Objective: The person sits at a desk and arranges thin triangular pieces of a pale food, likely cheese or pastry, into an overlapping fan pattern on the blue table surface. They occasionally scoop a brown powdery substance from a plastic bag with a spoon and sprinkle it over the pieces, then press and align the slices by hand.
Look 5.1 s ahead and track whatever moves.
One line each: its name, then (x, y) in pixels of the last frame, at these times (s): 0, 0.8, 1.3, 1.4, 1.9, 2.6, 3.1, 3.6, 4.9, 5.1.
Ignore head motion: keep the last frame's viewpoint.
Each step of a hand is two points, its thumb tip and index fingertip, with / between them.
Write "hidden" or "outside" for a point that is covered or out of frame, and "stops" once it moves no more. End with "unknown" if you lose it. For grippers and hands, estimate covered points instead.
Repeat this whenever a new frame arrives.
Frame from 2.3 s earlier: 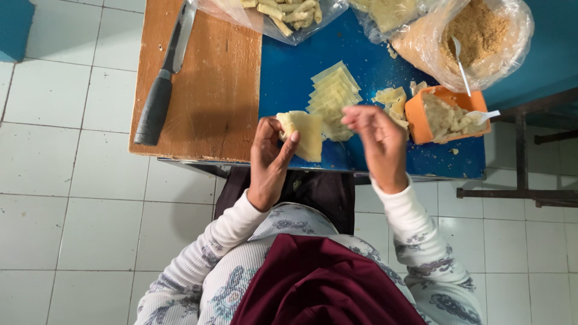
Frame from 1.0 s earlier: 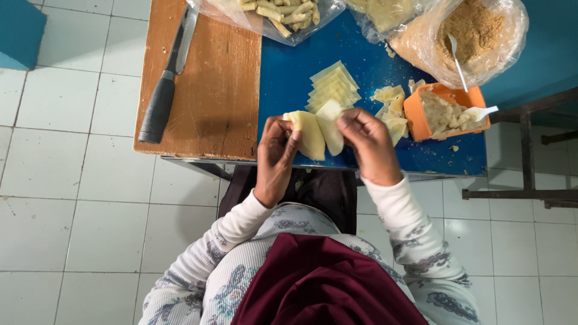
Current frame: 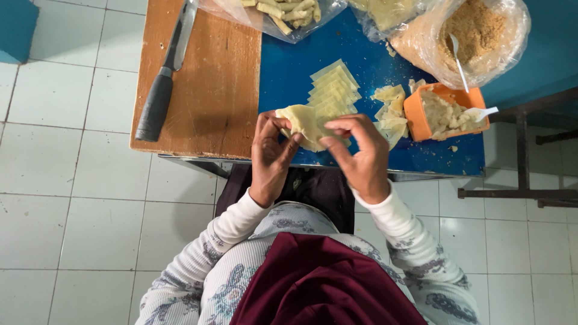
stack of pale yellow pastry wrappers: (302, 125) (290, 127) (291, 127) (291, 126) (308, 133) (272, 124) (236, 107) stops
thin pastry wrapper sheet: hidden (353, 101) (330, 134) (330, 135) (329, 136) (327, 138) hidden hidden hidden hidden
thin pastry wrapper sheet: hidden hidden hidden hidden (310, 131) (359, 121) (325, 146) (330, 151) stops
left hand: (302, 136)/(294, 128) (274, 137)/(268, 125) (278, 132)/(272, 128) (281, 133)/(275, 130) (306, 137)/(304, 136) (269, 121)/(249, 105) (303, 158)/(308, 133) (313, 172)/(320, 144) (310, 163)/(318, 138) (309, 161)/(317, 136)
right hand: (320, 139)/(329, 126) (356, 116)/(356, 112) (331, 150)/(326, 143) (328, 155)/(325, 145) (317, 137)/(324, 132) (371, 116)/(369, 119) (332, 160)/(328, 153) (389, 146)/(399, 127) (404, 134)/(424, 111) (397, 127)/(416, 103)

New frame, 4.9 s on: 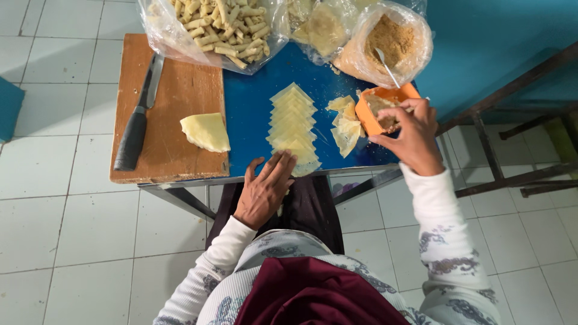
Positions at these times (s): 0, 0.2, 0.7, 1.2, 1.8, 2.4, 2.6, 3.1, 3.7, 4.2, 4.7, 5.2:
left hand: (291, 182)/(293, 157) (290, 181)/(293, 156) (288, 180)/(293, 156) (288, 179)/(290, 151) (292, 175)/(288, 148) (297, 171)/(289, 155) (297, 173)/(289, 157) (302, 174)/(289, 154) (300, 171)/(286, 153) (299, 172)/(289, 153) (303, 166)/(290, 140) (287, 134)/(285, 119)
right hand: (371, 142)/(383, 118) (364, 137)/(376, 114) (360, 127)/(377, 120) (335, 147)/(323, 132) (333, 141)/(307, 128) (329, 141)/(295, 127) (329, 143)/(296, 123) (328, 137)/(295, 119) (328, 143)/(293, 136) (331, 119)/(290, 113) (327, 115)/(305, 108) (340, 116)/(311, 101)

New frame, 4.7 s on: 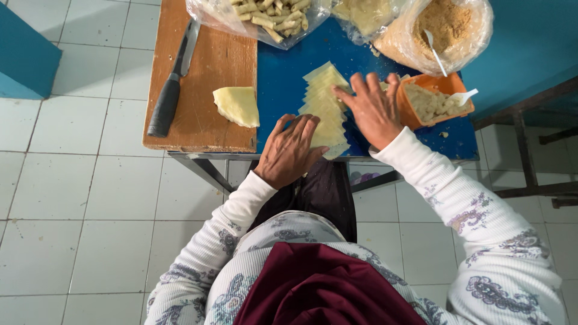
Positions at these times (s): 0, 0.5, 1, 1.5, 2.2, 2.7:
fan of overlapping pastry wrappers: (326, 86) (332, 85) stops
left hand: (326, 150)/(317, 121) (313, 115)/(313, 99) (315, 98)/(330, 79) (310, 92)/(327, 75) (318, 148)/(313, 118) (315, 140)/(312, 119)
right hand: (357, 100)/(334, 90) (370, 101)/(342, 83) (355, 89)/(341, 75) (395, 108)/(374, 85) (359, 132)/(329, 110) (442, 71)/(424, 61)

